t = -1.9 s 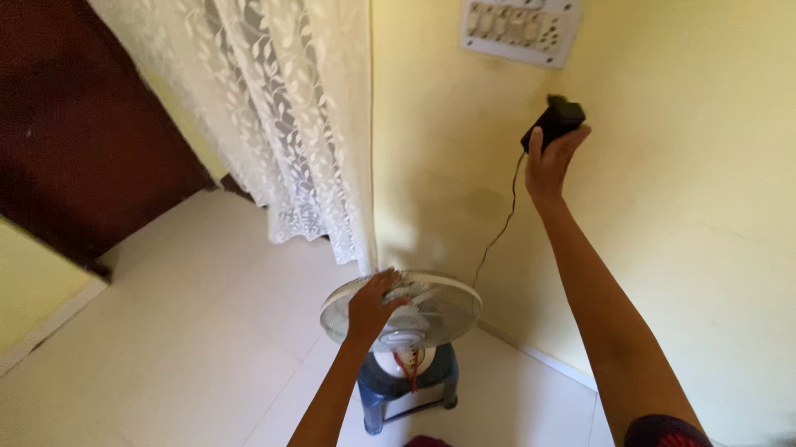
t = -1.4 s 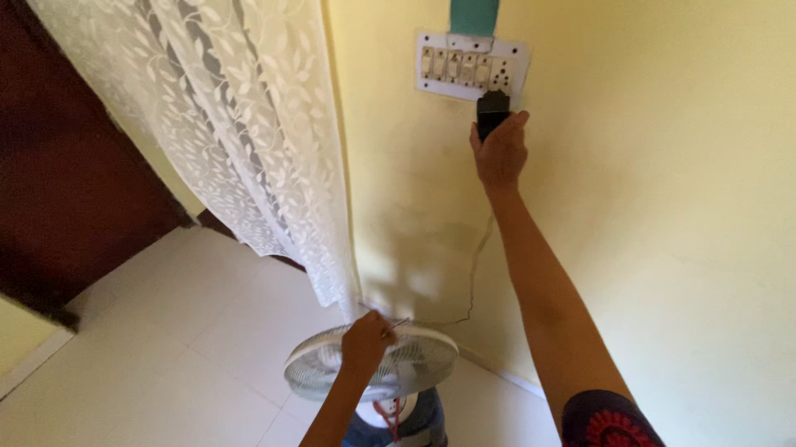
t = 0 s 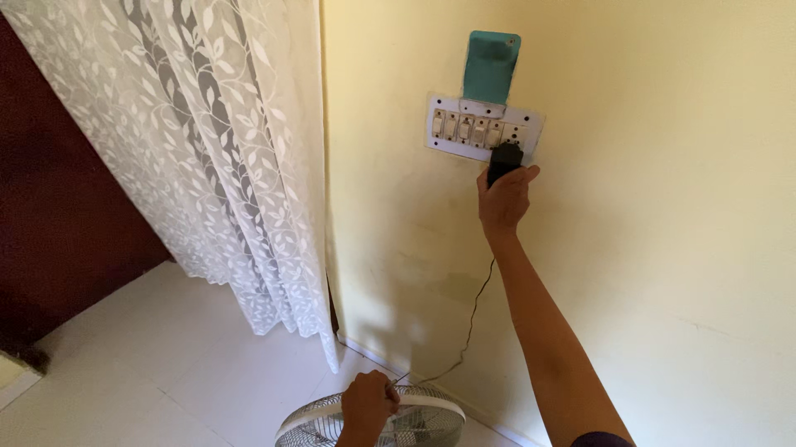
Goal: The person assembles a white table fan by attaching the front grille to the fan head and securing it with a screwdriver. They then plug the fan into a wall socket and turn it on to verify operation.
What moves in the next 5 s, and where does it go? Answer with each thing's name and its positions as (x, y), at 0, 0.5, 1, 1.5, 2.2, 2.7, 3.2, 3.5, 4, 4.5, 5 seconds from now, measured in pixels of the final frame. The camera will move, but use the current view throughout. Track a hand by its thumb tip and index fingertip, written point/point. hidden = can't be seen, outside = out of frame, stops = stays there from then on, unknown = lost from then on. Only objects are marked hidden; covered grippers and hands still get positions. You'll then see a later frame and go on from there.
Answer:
black power adapter with cord: (505, 163) (491, 167) (471, 218) stops
small screwdriver: (399, 380) (394, 388) (336, 435) outside outside outside outside outside outside outside outside
left hand: (398, 406)/(393, 404) (391, 405)/(387, 400) (314, 439)/(293, 409) outside outside outside outside outside outside outside outside
right hand: (486, 167)/(523, 170) (475, 165)/(522, 161) (450, 183)/(460, 155) (449, 198)/(467, 167) outside/(417, 442) outside outside outside outside outside outside

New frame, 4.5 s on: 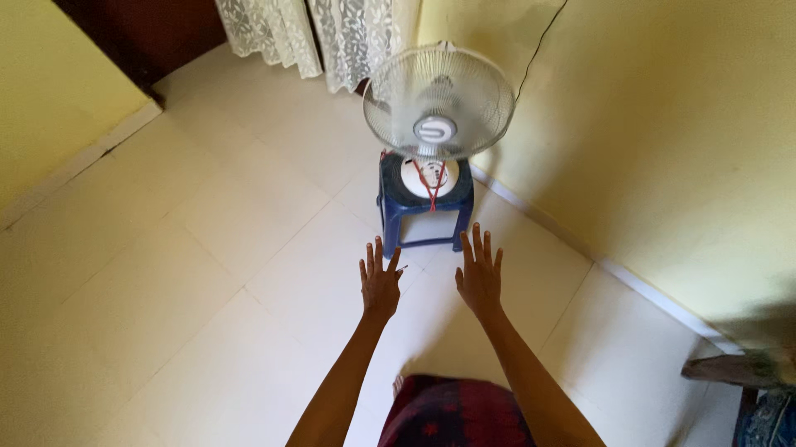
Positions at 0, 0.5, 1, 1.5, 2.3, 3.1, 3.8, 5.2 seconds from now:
small screwdriver: (402, 269) (421, 184) hidden hidden hidden hidden (408, 214) hidden
left hand: (402, 271)/(399, 246) (419, 186)/(418, 162) (421, 138)/(421, 114) (425, 85)/(425, 57) (419, 77)/(420, 49) (408, 90)/(404, 63) (393, 187)/(399, 180) (386, 275)/(367, 267)
right hand: (459, 269)/(465, 231) (461, 187)/(464, 150) (455, 140)/(460, 99) (464, 20)/outside outside (461, 37)/(475, 15) (415, 228)/(411, 210) (407, 238)/(419, 218)

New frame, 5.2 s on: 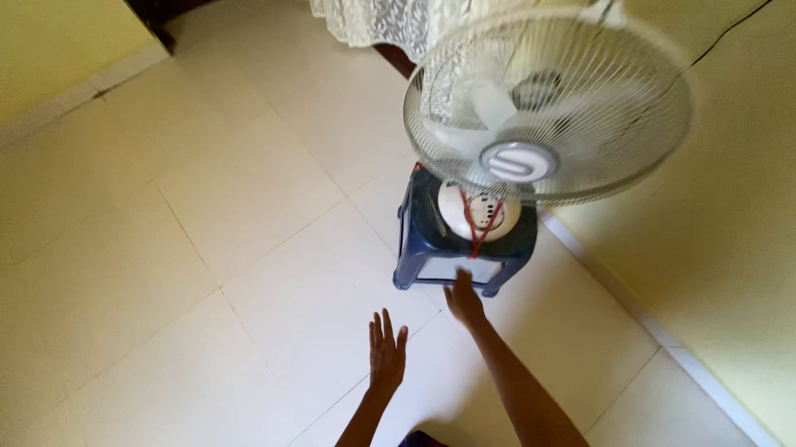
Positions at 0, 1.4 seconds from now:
left hand: (405, 330)/(382, 311) outside
right hand: (439, 279)/(459, 257) outside

